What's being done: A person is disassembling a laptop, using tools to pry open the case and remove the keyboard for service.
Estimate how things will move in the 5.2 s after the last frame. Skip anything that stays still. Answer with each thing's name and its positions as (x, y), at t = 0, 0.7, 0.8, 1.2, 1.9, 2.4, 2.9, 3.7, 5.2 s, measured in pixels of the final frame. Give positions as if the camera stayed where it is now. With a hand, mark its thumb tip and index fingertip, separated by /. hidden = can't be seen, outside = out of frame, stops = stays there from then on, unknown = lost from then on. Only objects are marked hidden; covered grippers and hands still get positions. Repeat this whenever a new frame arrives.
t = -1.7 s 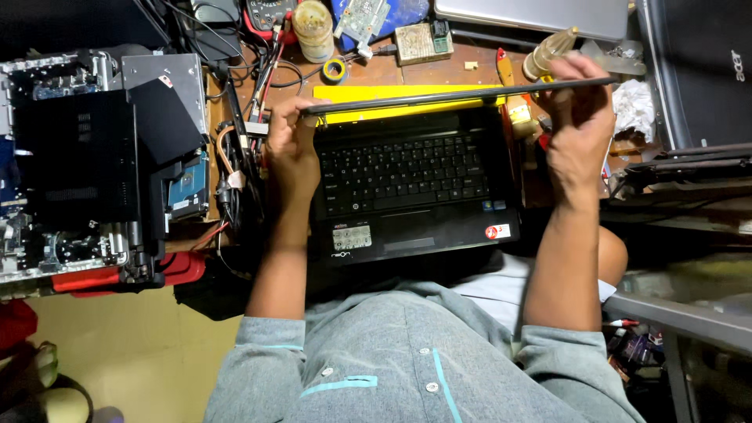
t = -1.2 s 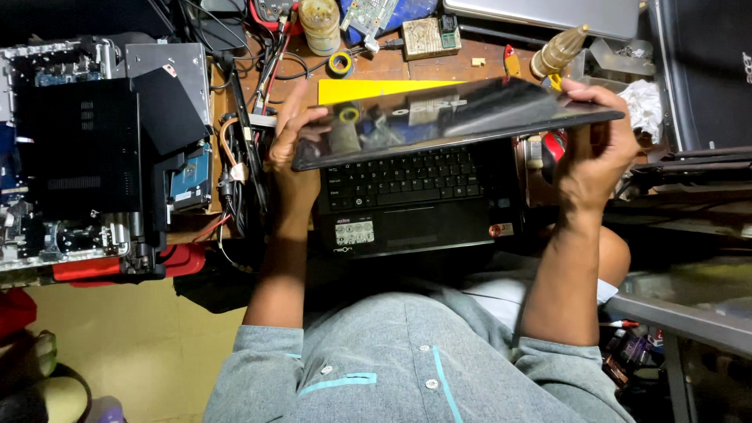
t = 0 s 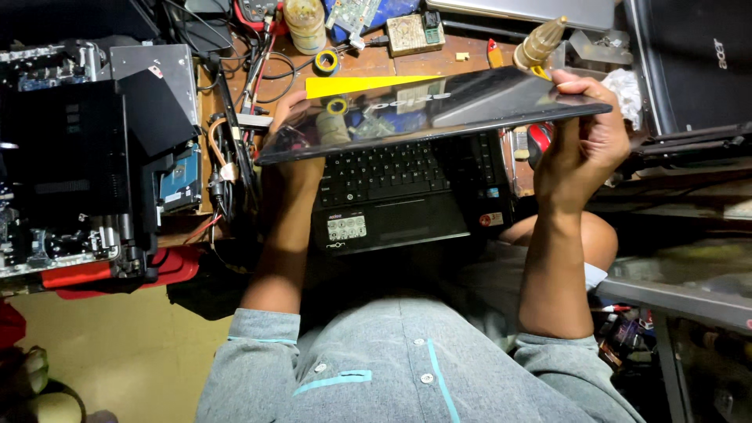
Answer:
left hand: (324, 116)/(308, 93) (322, 119)/(296, 93) (317, 119)/(289, 90) (325, 127)/(287, 94) (324, 119)/(301, 96) (322, 124)/(305, 101) (311, 126)/(303, 103) (298, 132)/(299, 106) (396, 118)/(401, 101)
right hand: (568, 91)/(562, 91) (545, 106)/(548, 111) (545, 108)/(549, 112) (552, 105)/(552, 109) (556, 111)/(555, 105) (553, 115)/(552, 112) (551, 121)/(551, 118) (514, 194)/(522, 172) (502, 204)/(501, 179)

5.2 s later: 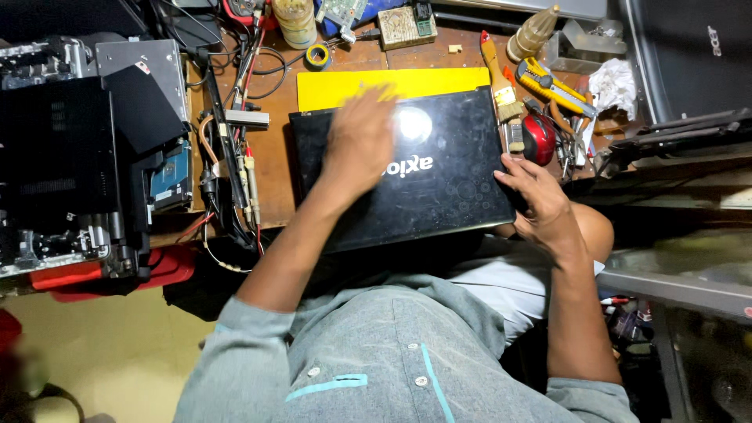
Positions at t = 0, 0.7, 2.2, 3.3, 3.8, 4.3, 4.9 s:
black Axioo laptop: (402, 167) (400, 171) (398, 168) (400, 168) (387, 146) (391, 129) (398, 129)
left hand: (388, 114)/(393, 97) (490, 94)/(484, 99) (328, 213)/(288, 176) (358, 239)/(314, 203) (364, 240)/(324, 180) (362, 239)/(339, 167) (301, 102)/(264, 87)
right hand: (497, 199)/(495, 174) (493, 222)/(494, 171) (409, 239)/(410, 210) (415, 231)/(415, 210) (453, 29)/(454, 40) unknown

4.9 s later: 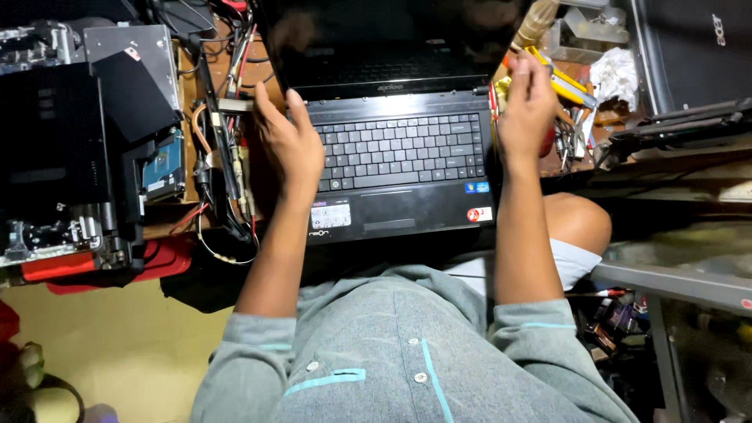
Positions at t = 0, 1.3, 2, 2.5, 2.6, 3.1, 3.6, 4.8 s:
thin metal pry tool: hidden hidden (508, 135) (509, 133) (509, 133) (535, 104) (562, 65) (427, 147)
left hand: (296, 96)/(258, 80) (411, 154)/(385, 124) (450, 176)/(432, 133) (451, 175)/(432, 135) (450, 176)/(432, 135) (448, 177)/(431, 137) (426, 151)/(396, 122) (406, 166)/(378, 125)
right hand: (526, 64)/(521, 52) (543, 111)/(536, 114) (513, 145)/(512, 145) (510, 148)/(514, 156) (514, 148)/(517, 157) (546, 132)/(543, 133) (534, 109)/(524, 110) (395, 132)/(392, 128)

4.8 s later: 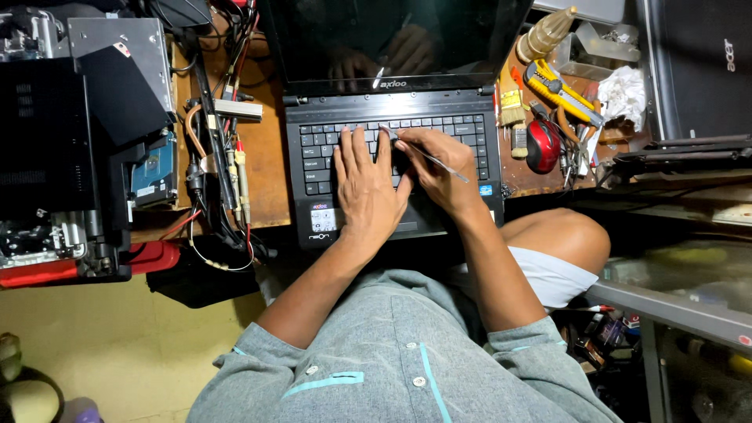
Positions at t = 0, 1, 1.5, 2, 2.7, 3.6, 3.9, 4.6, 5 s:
thin metal pry tool: (432, 160) (417, 108) (402, 158) (445, 103) (414, 121) (400, 131) (406, 145) (402, 158) (405, 150)
left hand: (408, 176)/(382, 133) (410, 178)/(369, 134) (407, 176)/(368, 134) (397, 174)/(368, 133) stops
right hand: (401, 143)/(398, 138) (412, 135)/(411, 95) (417, 178)/(399, 118) (421, 120)/(456, 98) (384, 120)/(387, 113) (373, 131)/(373, 124) (378, 135)/(374, 134) stops

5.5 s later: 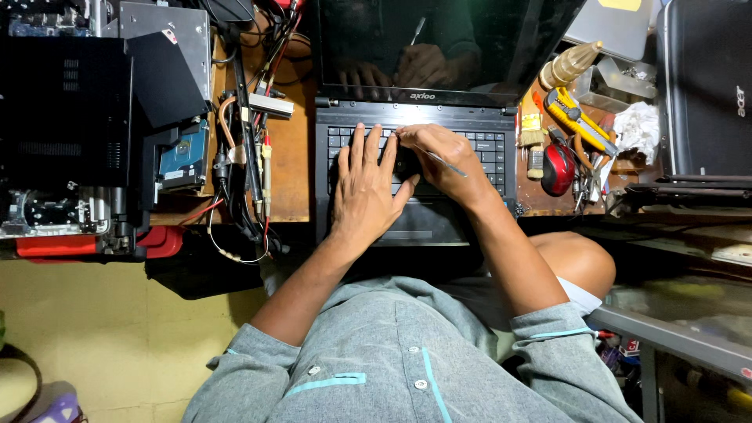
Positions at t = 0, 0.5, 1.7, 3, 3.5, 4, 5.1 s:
thin metal pry tool: (431, 155) (438, 164) (445, 141) (432, 164) (432, 158) (426, 167) (430, 159)
left hand: (416, 180)/(393, 139) (414, 178)/(393, 136) (405, 141)/(384, 133) (397, 147)/(383, 143) stops

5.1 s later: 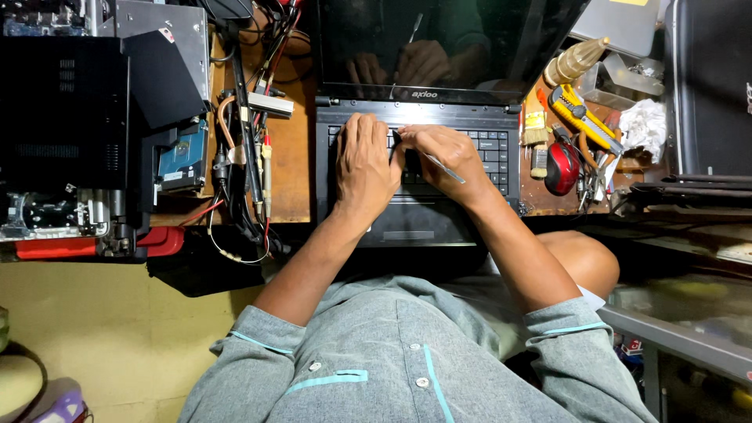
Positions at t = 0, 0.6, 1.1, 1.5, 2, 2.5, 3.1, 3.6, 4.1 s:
thin metal pry tool: (432, 160) (432, 160) (431, 161) (433, 159) (432, 152) (448, 128) (452, 89) (458, 87) (483, 135)
left hand: (401, 145)/(384, 138) (400, 145)/(384, 137) (400, 144)/(385, 137) (399, 144)/(385, 137) (401, 143)/(385, 135) (406, 143)/(392, 133) (404, 143)/(383, 134) (413, 143)/(396, 136) (435, 152)/(427, 144)
right hand: (412, 135)/(406, 150) (411, 133)/(409, 149) (412, 137)/(406, 148) (416, 134)/(410, 147) (418, 136)/(407, 147) (425, 126)/(423, 128) (414, 116)/(416, 117) (417, 116)/(417, 115) (456, 133)/(454, 129)

